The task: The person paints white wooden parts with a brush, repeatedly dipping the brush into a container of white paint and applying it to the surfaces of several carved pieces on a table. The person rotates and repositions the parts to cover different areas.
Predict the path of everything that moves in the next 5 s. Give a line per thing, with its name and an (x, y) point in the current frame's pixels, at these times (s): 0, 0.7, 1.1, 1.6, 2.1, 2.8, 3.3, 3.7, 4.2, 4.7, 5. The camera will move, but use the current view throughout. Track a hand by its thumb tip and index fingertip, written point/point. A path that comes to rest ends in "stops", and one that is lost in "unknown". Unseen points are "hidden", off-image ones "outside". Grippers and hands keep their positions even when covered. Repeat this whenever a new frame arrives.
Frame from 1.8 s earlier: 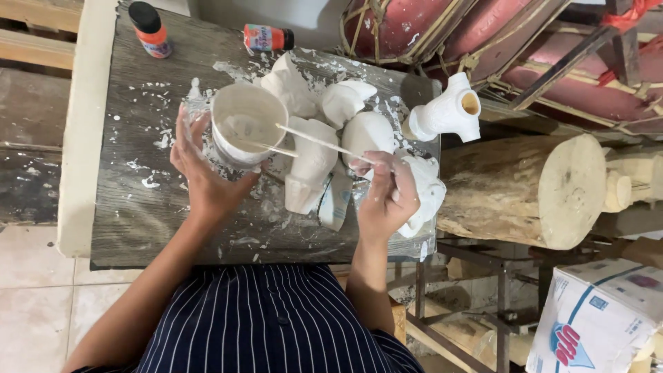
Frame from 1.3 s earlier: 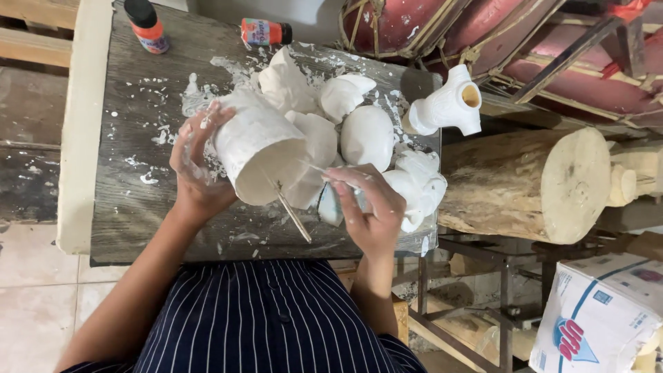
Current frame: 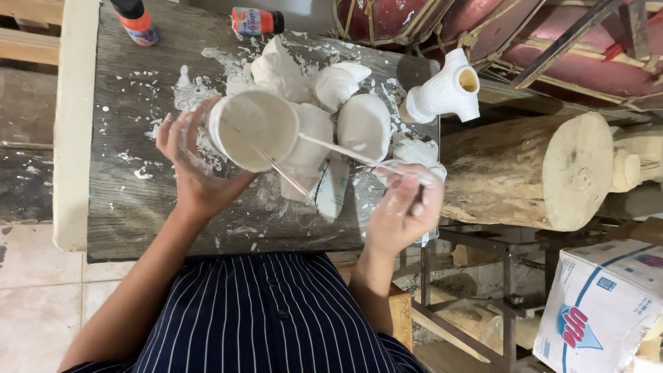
white plastic paint cup: (253, 131) (238, 117) stops
thin paint-covered paintbrush: (350, 154) (344, 134) (341, 140) (337, 143) (336, 138) (322, 155) (329, 156) (341, 156) (337, 162) (339, 134) (334, 133)
left hand: (264, 154)/(182, 120) (254, 157)/(188, 116) (264, 161)/(171, 125) (285, 185)/(194, 138) (286, 190)/(193, 137) (284, 189)/(204, 142) (281, 202)/(279, 184) (281, 211)/(288, 187) stops
right hand: (416, 179)/(404, 169) (369, 140)/(360, 139) (367, 144)/(361, 141) (362, 145)/(355, 145) (354, 141)/(345, 143) (345, 151)/(336, 156) (357, 153)/(348, 158) (382, 162)/(368, 165) (374, 163)/(361, 167) (367, 139)/(358, 139) (358, 148)/(347, 142)

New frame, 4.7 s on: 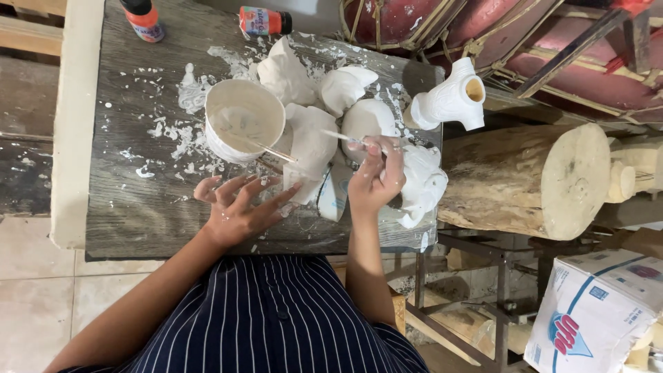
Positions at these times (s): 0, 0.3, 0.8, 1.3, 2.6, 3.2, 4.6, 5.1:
thin paint-covered paintbrush: (347, 139) (342, 138) (339, 135) (339, 130) (336, 144) (337, 141) (338, 154) (344, 163)
right hand: (375, 145)/(365, 144) (365, 153)/(354, 146) (364, 154)/(354, 144) (366, 145)/(356, 137) (362, 155)/(351, 153) (362, 156)/(350, 151) (362, 161)/(350, 159) (384, 165)/(368, 167)

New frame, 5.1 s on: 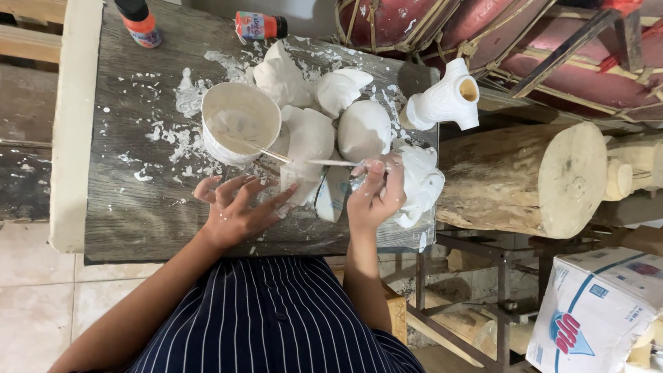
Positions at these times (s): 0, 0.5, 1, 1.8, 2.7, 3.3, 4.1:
thin paint-covered paintbrush: (340, 163) (342, 172) (343, 181) (349, 184) (296, 119) (260, 129) (260, 129)
left hand: (280, 207)/(292, 194) (282, 207)/(290, 194) (297, 219)/(306, 201) (292, 207)/(301, 196) (277, 208)/(281, 198) (272, 206)/(259, 185) (281, 209)/(277, 181)
right hand: (379, 164)/(364, 167) (388, 179)/(368, 181) (386, 193)/(368, 192) (392, 195)/(376, 195) (343, 130)/(330, 119) (292, 195)/(305, 192) (295, 202)/(323, 183)

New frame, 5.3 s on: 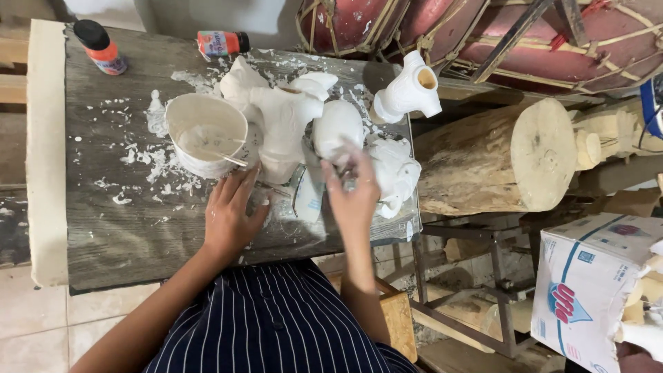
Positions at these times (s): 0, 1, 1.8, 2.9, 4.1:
white rounded wooden head piece: (338, 132) (345, 127) (321, 164) (324, 171) (330, 160)
left hand: (267, 195)/(258, 170) (266, 200)/(270, 193) (324, 206)/(313, 146) (319, 209)/(306, 152) (324, 190)/(307, 144)
right hand: (322, 161)/(340, 141) (332, 139)/(371, 100) (324, 169)/(345, 138) (378, 170)/(355, 155) (380, 172)/(361, 152)

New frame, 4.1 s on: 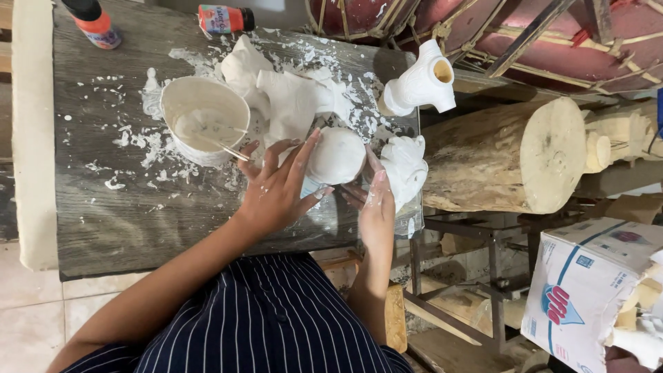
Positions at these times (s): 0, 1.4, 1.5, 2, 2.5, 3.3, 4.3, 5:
white plastic paint cup: (205, 119) (205, 119) (205, 119) (205, 119) (214, 122) (294, 154) (319, 140) (295, 137)
thin paint-covered paintbrush: (229, 127) (229, 127) (229, 127) (229, 127) (239, 130) (309, 155) hidden (381, 170)
left hand: (328, 185)/(313, 137) (312, 177)/(300, 140) (312, 186)/(303, 151) (246, 189)/(196, 180) (243, 150)/(139, 108) (303, 156)/(253, 120) (318, 164)/(298, 131) (307, 146)/(252, 96)
right hand: (389, 172)/(369, 147) (392, 170)/(380, 146) (392, 171)/(379, 146) (388, 164)/(383, 140) (369, 163)/(374, 141) (318, 195)/(313, 179) (340, 179)/(327, 168) (437, 202)/(433, 192)

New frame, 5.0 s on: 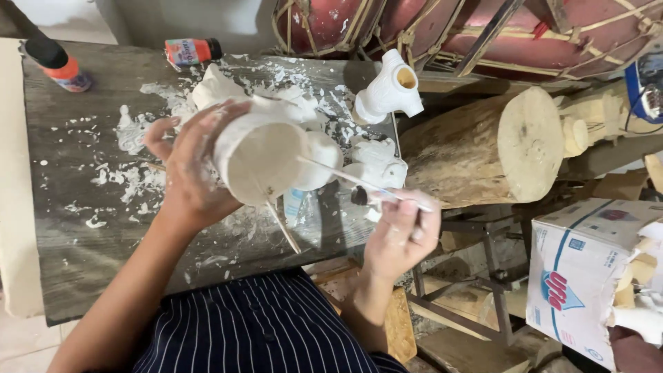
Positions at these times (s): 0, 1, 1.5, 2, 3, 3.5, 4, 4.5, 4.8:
white plastic paint cup: (261, 159) (243, 163) (246, 165) (243, 166) (244, 167) (245, 167) (246, 167) (246, 167) (253, 166)
thin paint-covered paintbrush: (352, 179) (343, 177) (363, 176) (350, 177) (353, 176) (355, 185) (366, 175) (355, 173) (366, 193)
left hand: (277, 165)/(209, 126) (259, 188)/(195, 136) (258, 186)/(199, 141) (259, 189)/(195, 138) (258, 189)/(202, 135) (260, 188)/(205, 137) (260, 188)/(207, 136) (261, 189)/(207, 139) (262, 175)/(213, 139)
right hand: (407, 205)/(403, 195) (371, 207)/(368, 200) (389, 203)/(386, 197) (379, 199)/(374, 193) (380, 202)/(373, 197) (381, 211)/(376, 205) (393, 203)/(390, 197) (380, 195)/(373, 188) (399, 218)/(395, 209)

